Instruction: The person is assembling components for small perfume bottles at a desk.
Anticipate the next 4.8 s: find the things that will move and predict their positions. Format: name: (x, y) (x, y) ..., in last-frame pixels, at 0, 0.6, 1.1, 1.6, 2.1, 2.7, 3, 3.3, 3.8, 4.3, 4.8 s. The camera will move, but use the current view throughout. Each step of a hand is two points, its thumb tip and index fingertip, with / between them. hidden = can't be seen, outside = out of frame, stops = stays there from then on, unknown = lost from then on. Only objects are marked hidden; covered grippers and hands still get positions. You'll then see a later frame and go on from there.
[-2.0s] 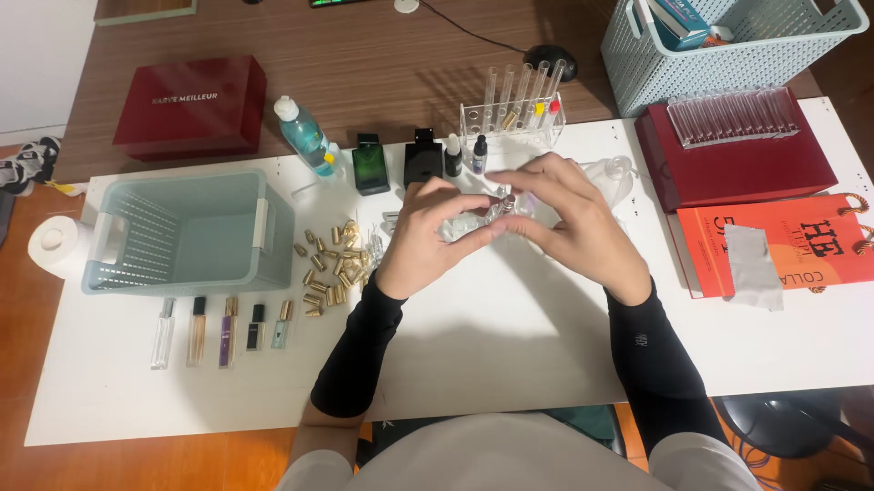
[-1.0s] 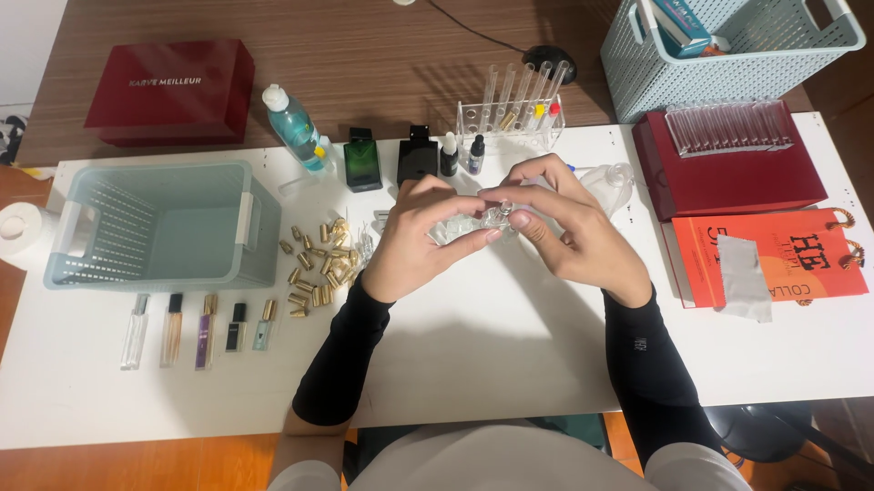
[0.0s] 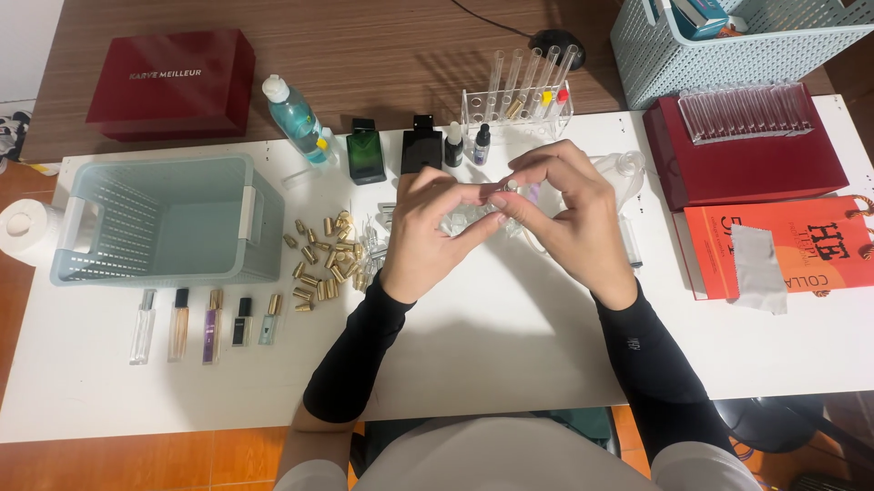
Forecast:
small clear glass bottle: (474, 214) (511, 203) (534, 241) (528, 231) (525, 236) (521, 243) stops
silver spray pump: (504, 188) (515, 186) (542, 228) (533, 228) (530, 233) (525, 240) stops
silver spray pump: hidden hidden hidden hidden hidden (415, 204) (415, 205) (432, 173) (582, 131) (599, 125) (601, 139)
small clear glass bottle: hidden hidden hidden hidden hidden hidden hidden hidden (456, 220) (457, 225) (472, 253)
left hand: (500, 219)/(488, 201) (510, 232)/(484, 175) (325, 143)/(339, 153) (399, 160)/(397, 157) (341, 137)/(325, 109) (360, 151)/(352, 130) (364, 152)/(360, 130) (380, 158)/(380, 145) (476, 241)/(438, 229) (465, 242)/(447, 243) (474, 267)/(462, 245)
right hand: (497, 202)/(516, 188) (505, 198)/(522, 179) (540, 239)/(544, 224) (536, 238)/(538, 221) (465, 221)/(464, 212) (415, 216)/(419, 208) (417, 221)/(421, 206) (430, 193)/(429, 167) (577, 155)/(602, 124) (588, 150)/(618, 117) (589, 155)/(623, 123)

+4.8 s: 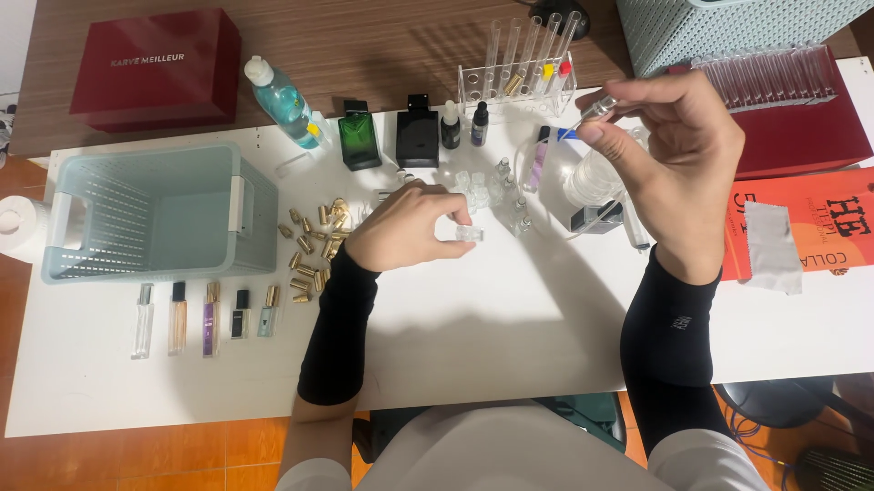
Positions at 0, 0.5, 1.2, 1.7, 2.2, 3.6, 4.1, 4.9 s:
silver spray pump: (598, 109) (541, 143) (498, 165) (474, 180) (478, 180) (493, 164) (533, 205) (527, 228)
small clear glass bottle: (466, 233) (458, 211) (465, 199) (453, 201) (454, 202) (473, 183) (520, 214) (519, 231)
left hand: (468, 248)/(456, 226) (474, 231)/(463, 205) (482, 215)/(476, 180) (481, 211)/(471, 178) (482, 215)/(477, 183) (477, 193)/(466, 176) (443, 191)/(426, 138) (390, 167)/(378, 132)
right hand: (585, 128)/(622, 91) (543, 162)/(561, 128) (504, 187)/(516, 151) (492, 198)/(486, 158) (481, 201)/(482, 136) (478, 181)/(477, 159) (532, 221)/(532, 200) (523, 247)/(538, 219)

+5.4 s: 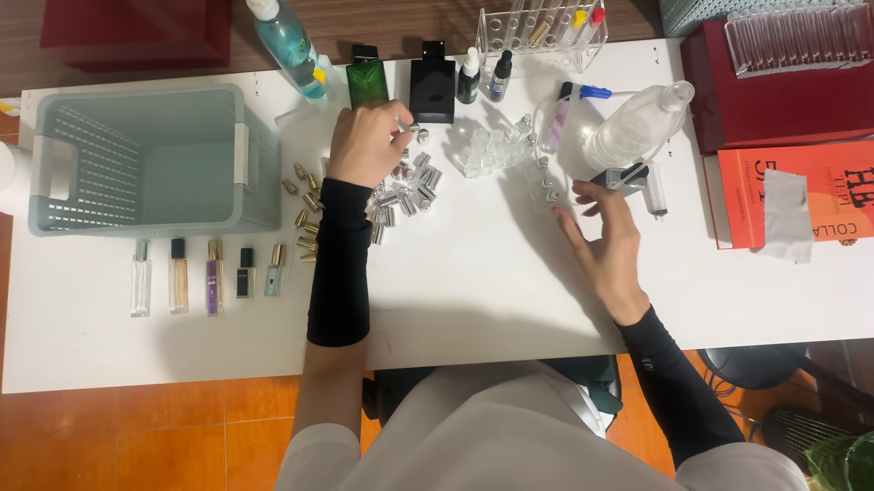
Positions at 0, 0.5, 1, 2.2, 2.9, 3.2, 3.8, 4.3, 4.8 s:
silver spray pump: hidden hidden hidden (706, 20) (665, 68) (642, 88) (575, 105) (563, 117) (535, 133)
small clear glass bottle: hidden hidden hidden (459, 163) (488, 148) (509, 153) (515, 155) (513, 153) (494, 157)
left hand: (410, 135)/(406, 126) (386, 77)/(378, 80) (388, 81)/(375, 79) (466, 177)/(456, 160) (505, 165)/(482, 141) (531, 174)/(520, 141) (535, 175)/(524, 141) (531, 172)/(521, 139) (524, 170)/(509, 140)
right hand: (555, 213)/(575, 187) (431, 169)/(434, 158) (417, 165)/(438, 149) (701, 27)/(736, 9) (670, 80)/(701, 48) (652, 96)/(675, 71) (581, 125)/(594, 84) (570, 131)/(581, 96) (541, 150)/(546, 118)

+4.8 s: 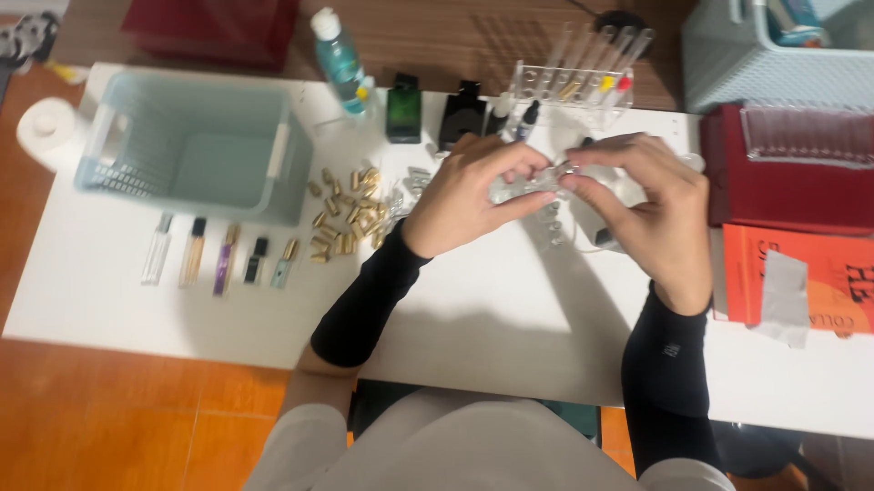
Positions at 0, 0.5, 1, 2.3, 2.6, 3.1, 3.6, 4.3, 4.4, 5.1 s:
silver spray pump: (563, 170) (575, 172) (577, 172) (611, 176) (600, 235) (582, 254) (574, 254) stops
small clear glass bottle: (523, 187) (529, 189) (533, 187) (590, 187) (583, 247) (574, 255) (563, 256) stops
left hand: (549, 202)/(539, 174) (555, 206)/(548, 174) (553, 204)/(545, 176) (538, 170)/(529, 114) (527, 146)/(524, 130) (525, 138)/(518, 99) (470, 111)/(468, 87) (424, 77)/(416, 60) (427, 84)/(418, 62) (437, 91)/(431, 70)
right hand: (567, 186)/(574, 159) (560, 188)/(585, 132) (576, 185)/(588, 128) (594, 186)/(605, 167) (593, 245)/(595, 231) (579, 263)/(582, 245) (566, 273)/(580, 261) (455, 200)/(465, 193) (445, 204)/(463, 199) (444, 203)/(461, 196)

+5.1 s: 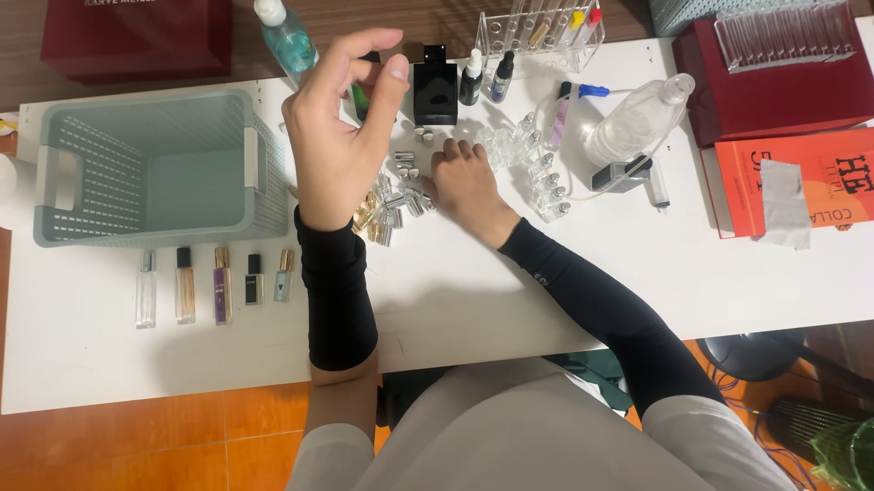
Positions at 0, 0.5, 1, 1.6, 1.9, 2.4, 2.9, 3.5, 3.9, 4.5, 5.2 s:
silver spray pump: hidden hidden hidden (654, 70) (703, 68) (719, 56) (690, 68) (633, 91) (586, 111) (566, 120) (574, 124)
small clear glass bottle: hidden hidden hidden hidden (477, 141) (469, 141) (503, 127) (535, 146) (533, 148) (523, 151) (522, 151)
left hand: (401, 63)/(391, 41) (407, 67)/(398, 46) (406, 69)/(399, 48) (467, 132)/(486, 103) (464, 148)/(492, 120) (476, 150)/(474, 132) (518, 144)/(512, 114) (552, 163)/(552, 126) (551, 167)/(545, 132) stops
right hand: (425, 183)/(441, 172) (426, 184)/(437, 173) (431, 187)/(436, 176) (637, 95)/(655, 59) (667, 89)/(703, 47) (697, 69)/(720, 35) (671, 81)/(705, 48) (627, 103)/(631, 61) (593, 121)/(589, 83) (562, 144)/(566, 89) (561, 149)/(578, 59)

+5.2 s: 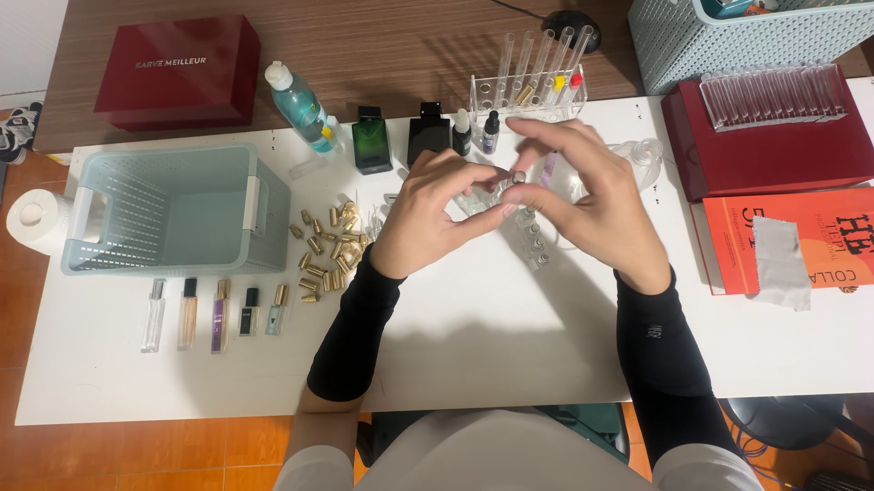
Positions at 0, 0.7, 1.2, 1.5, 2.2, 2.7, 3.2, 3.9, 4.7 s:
silver spray pump: (513, 179) (513, 184) (512, 175) (508, 164) (567, 234) (558, 268) stops
small clear glass bottle: (481, 199) (482, 200) (488, 196) (495, 182) (548, 250) (549, 273) (550, 270) stops
small clear glass bottle: hidden hidden hidden hidden hidden (480, 209) (480, 209) (481, 204) (440, 192)
left hand: (507, 214)/(497, 181) (506, 214)/(496, 184) (507, 206)/(495, 180) (500, 198)/(486, 171) (438, 161)/(434, 151) (461, 164)/(456, 156) (475, 181)/(471, 169) (485, 223)/(476, 181) (453, 192)/(440, 177)
right hand: (505, 200)/(510, 125) (520, 194)/(523, 174) (513, 178)/(543, 158) (507, 184)/(500, 158) (562, 248)/(568, 229) (555, 277)/(561, 266) (551, 280)/(562, 262) (548, 277)/(565, 260) (575, 272)/(583, 251)

